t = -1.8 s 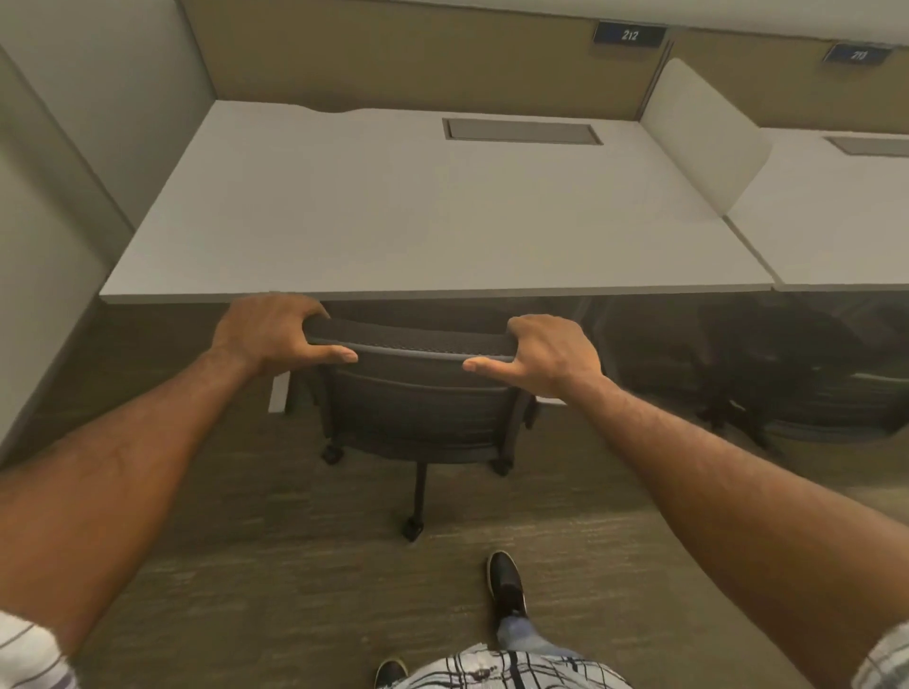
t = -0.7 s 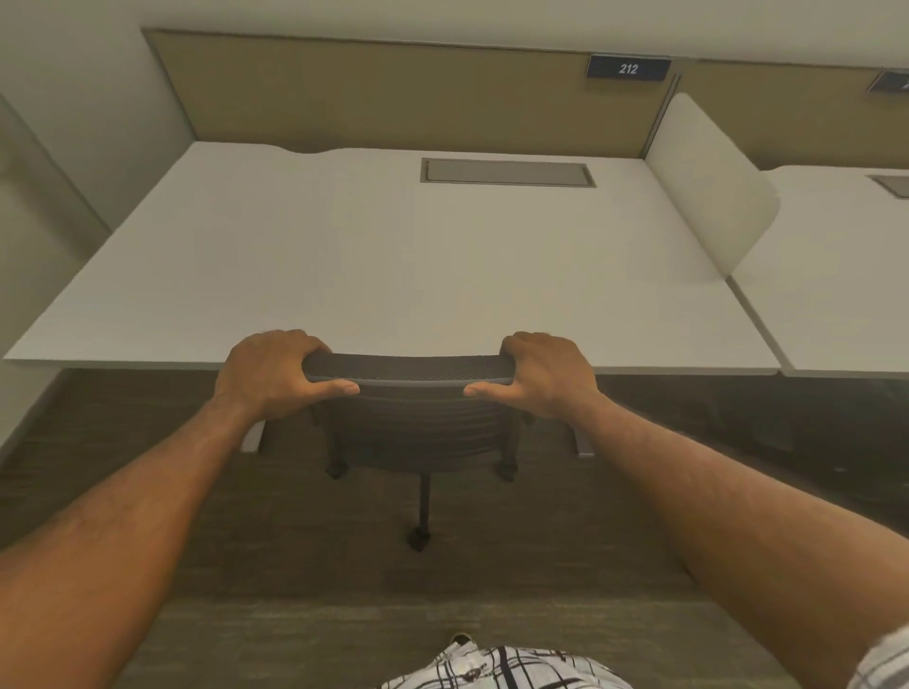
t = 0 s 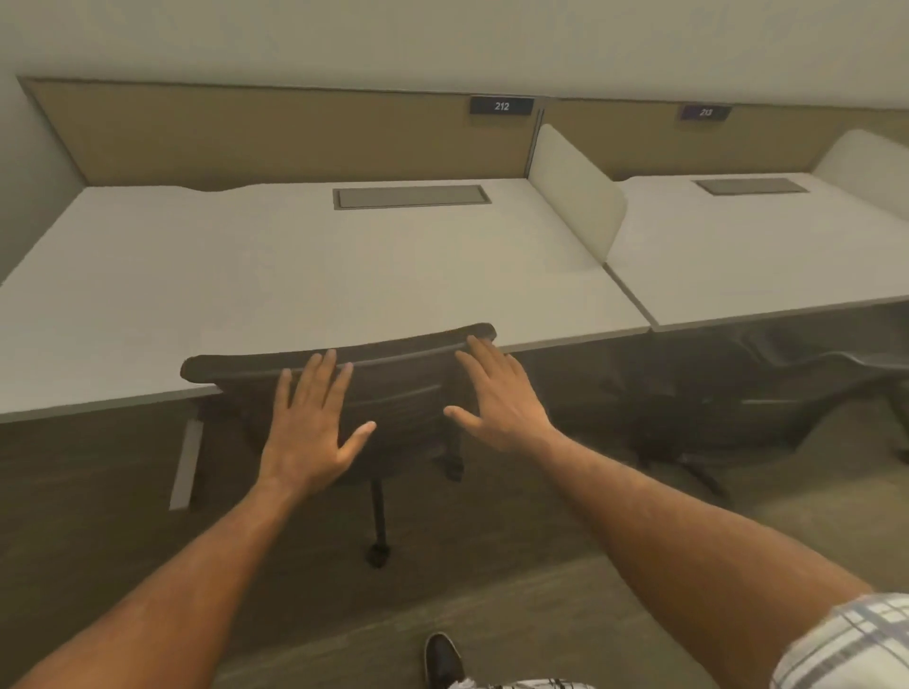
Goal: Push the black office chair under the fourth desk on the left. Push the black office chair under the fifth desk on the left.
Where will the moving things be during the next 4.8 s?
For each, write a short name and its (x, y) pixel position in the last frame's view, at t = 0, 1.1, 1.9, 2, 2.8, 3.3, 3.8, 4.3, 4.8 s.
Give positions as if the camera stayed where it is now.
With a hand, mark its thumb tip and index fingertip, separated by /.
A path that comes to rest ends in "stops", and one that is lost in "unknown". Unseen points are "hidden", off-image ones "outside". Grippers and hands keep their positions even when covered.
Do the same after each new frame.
black office chair: (760, 398) (760, 398) (760, 398) (760, 398) (752, 426) (750, 427) (742, 413) (742, 398) (756, 382)
left hand: (370, 423)/(346, 366) outside/(858, 486) outside outside/(908, 336) outside outside/(902, 343) outside/(860, 324) outside/(878, 312) outside/(904, 295)
right hand: (445, 406)/(460, 349) outside outside outside outside outside outside outside outside

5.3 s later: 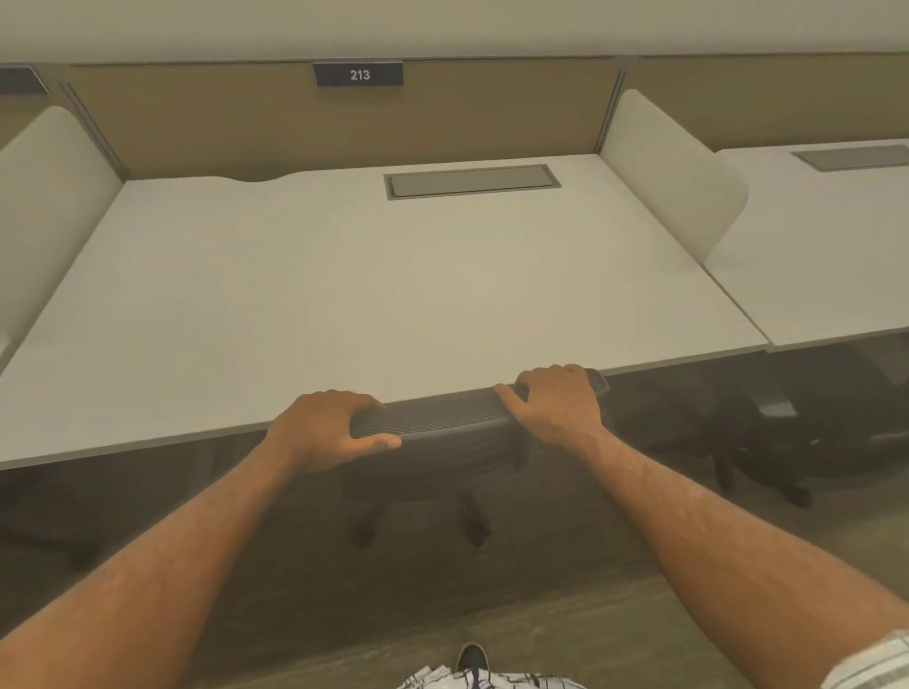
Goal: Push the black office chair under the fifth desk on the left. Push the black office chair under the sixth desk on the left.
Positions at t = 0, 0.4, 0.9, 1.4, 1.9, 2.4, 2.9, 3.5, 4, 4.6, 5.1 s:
black office chair: (440, 455) (529, 439) stops
black office chair: (817, 419) (817, 419) (817, 419) (817, 419) (817, 419) (817, 419) (819, 433) (809, 433) (819, 433) (830, 402) (837, 379)
left hand: (398, 435)/(383, 410) (430, 453)/(432, 396) (626, 600)/(614, 491) outside/(845, 581) outside outside outside outside outside outside outside
right hand: (498, 383)/(527, 405) (520, 414)/(531, 381) (686, 608)/(718, 550) outside outside outside outside outside outside outside outside

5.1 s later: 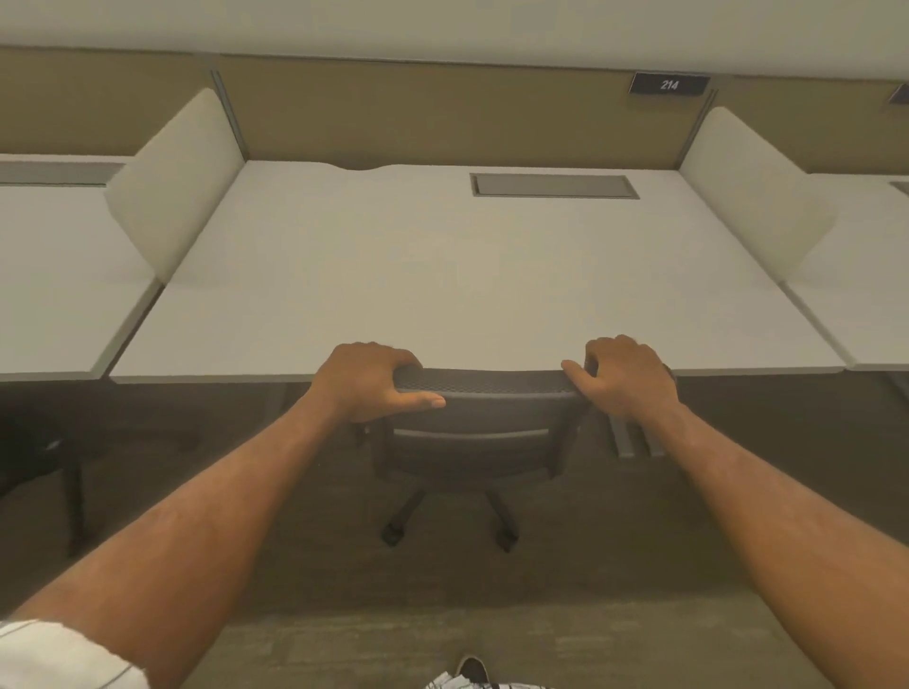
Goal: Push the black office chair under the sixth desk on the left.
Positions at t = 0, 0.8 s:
left hand: (442, 398)/(422, 366) (471, 381)/(441, 350)
right hand: (565, 362)/(594, 381) (588, 345)/(600, 359)

